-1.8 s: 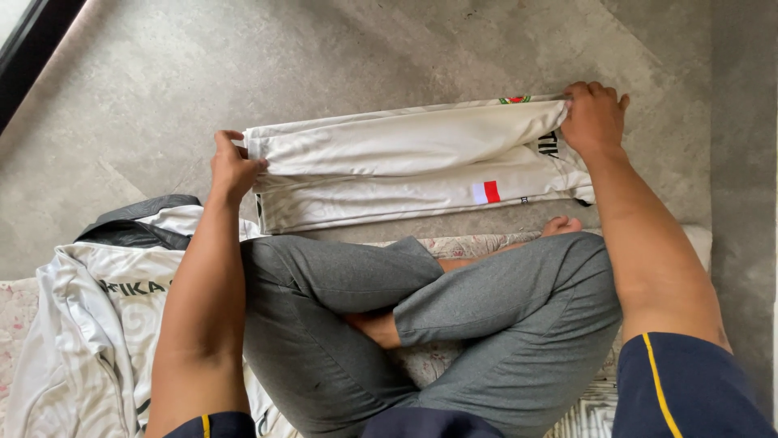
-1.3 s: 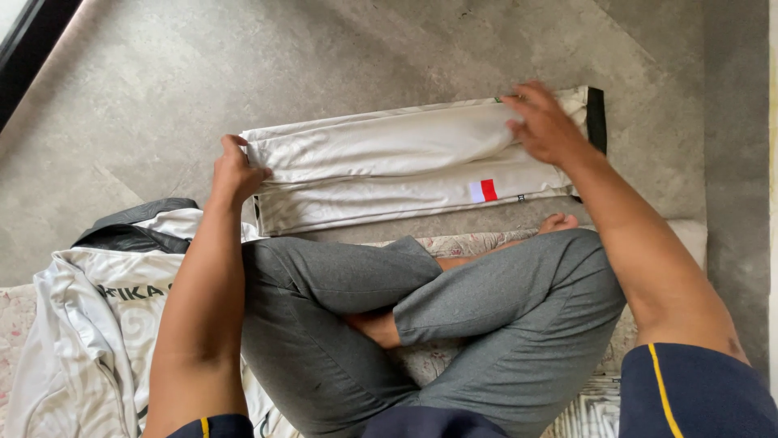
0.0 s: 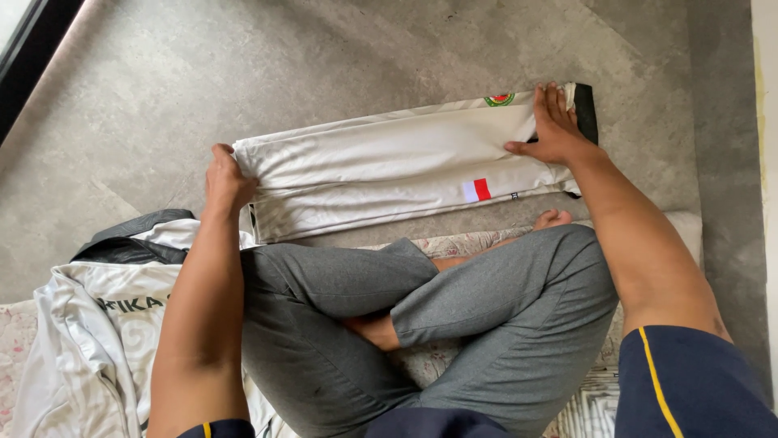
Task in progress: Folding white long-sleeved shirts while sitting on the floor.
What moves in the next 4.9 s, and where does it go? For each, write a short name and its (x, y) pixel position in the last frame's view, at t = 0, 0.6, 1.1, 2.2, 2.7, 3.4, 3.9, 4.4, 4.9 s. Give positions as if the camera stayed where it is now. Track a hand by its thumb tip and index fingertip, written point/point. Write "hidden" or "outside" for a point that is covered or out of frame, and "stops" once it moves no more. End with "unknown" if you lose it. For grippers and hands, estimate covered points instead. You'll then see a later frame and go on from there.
white long-sleeved shirt with black collar and red-white flag patch: (413, 165) (410, 166) (410, 162) (456, 142) (451, 144) (453, 148) (462, 143) (473, 141) (476, 141)
left hand: (256, 183)/(229, 155) (247, 171)/(225, 159) (257, 171)/(219, 175) (308, 168)/(288, 164) (306, 164)/(283, 165) (323, 168)/(314, 153) (355, 183)/(345, 154) (346, 175)/(330, 157) (352, 174)/(333, 158)
right hand: (505, 143)/(541, 85) (526, 113)/(547, 75) (499, 117)/(540, 93) (407, 123)/(407, 122) (339, 157)/(337, 146) (327, 156)/(323, 145) (343, 157)/(346, 149) (379, 150)/(385, 139) (392, 147)/(402, 132)

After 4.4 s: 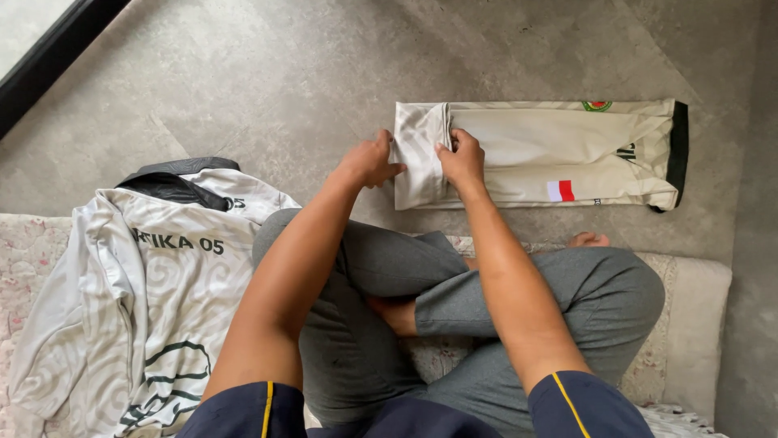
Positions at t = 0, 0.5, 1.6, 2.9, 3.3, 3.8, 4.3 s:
white long-sleeved shirt with black collar and red-white flag patch: (540, 155) (542, 155) (546, 153) (519, 154) (517, 153) (519, 160) (521, 162)
left hand: (401, 167)/(387, 145) (406, 167)/(389, 147) (405, 162)/(397, 150) (395, 152)/(379, 138) (395, 152)/(378, 135) (413, 164)/(415, 130) (418, 175)/(411, 129)
right hand: (438, 147)/(445, 136) (453, 146)/(464, 133) (475, 145)/(483, 135) (444, 168)/(480, 129) (459, 163)/(486, 137) (452, 146)/(473, 124) (463, 137)/(474, 116)

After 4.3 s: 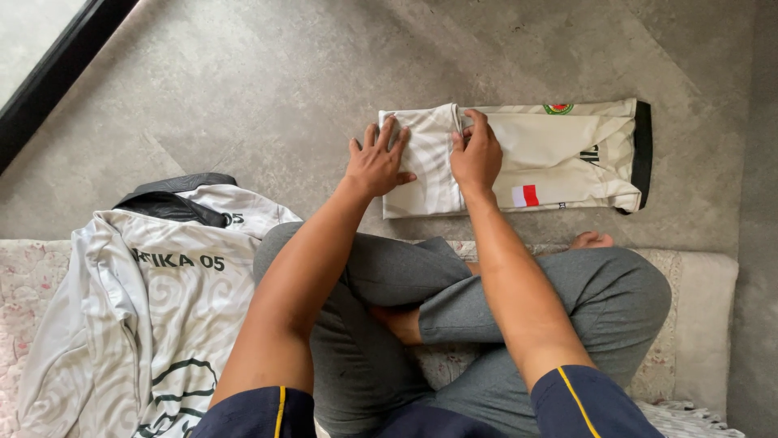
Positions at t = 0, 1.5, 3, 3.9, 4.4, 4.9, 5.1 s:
white long-sleeved shirt with black collar and red-white flag patch: (514, 159) (511, 154) (491, 154) (491, 157) (485, 163) stops
left hand: (413, 176)/(404, 130) (384, 158)/(362, 154) (373, 144)/(360, 145) (382, 142)/(365, 116) (367, 157)/(354, 161) (372, 154)/(360, 152) (372, 154)/(355, 142)
right hand: (456, 136)/(466, 115) (467, 143)/(472, 146) (437, 146)/(449, 136) (383, 178)/(397, 137) (417, 179)/(428, 148) (424, 167)/(423, 151) (413, 167)/(410, 153)

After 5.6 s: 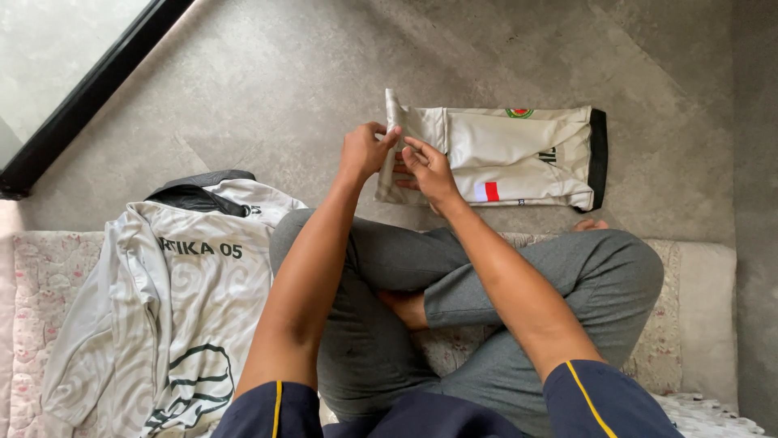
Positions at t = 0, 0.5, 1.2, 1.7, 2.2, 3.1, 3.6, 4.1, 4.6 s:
white long-sleeved shirt with black collar and red-white flag patch: (491, 156) (485, 162) (462, 156) (465, 155) (456, 155) (443, 154) (440, 150) (438, 149) (433, 145)
left hand: (394, 131)/(382, 136) (407, 132)/(393, 129) (421, 153)/(379, 134) (409, 147)/(387, 140) (405, 147)/(391, 143) (402, 153)/(386, 145) (407, 150)/(391, 148) (406, 152)/(391, 143) (402, 137)/(382, 137)
right hand: (403, 147)/(403, 138) (426, 157)/(436, 141) (456, 154)/(466, 146) (481, 157)/(489, 151) (470, 148)/(477, 148) (469, 149)/(479, 145) (482, 141)/(489, 139) stops

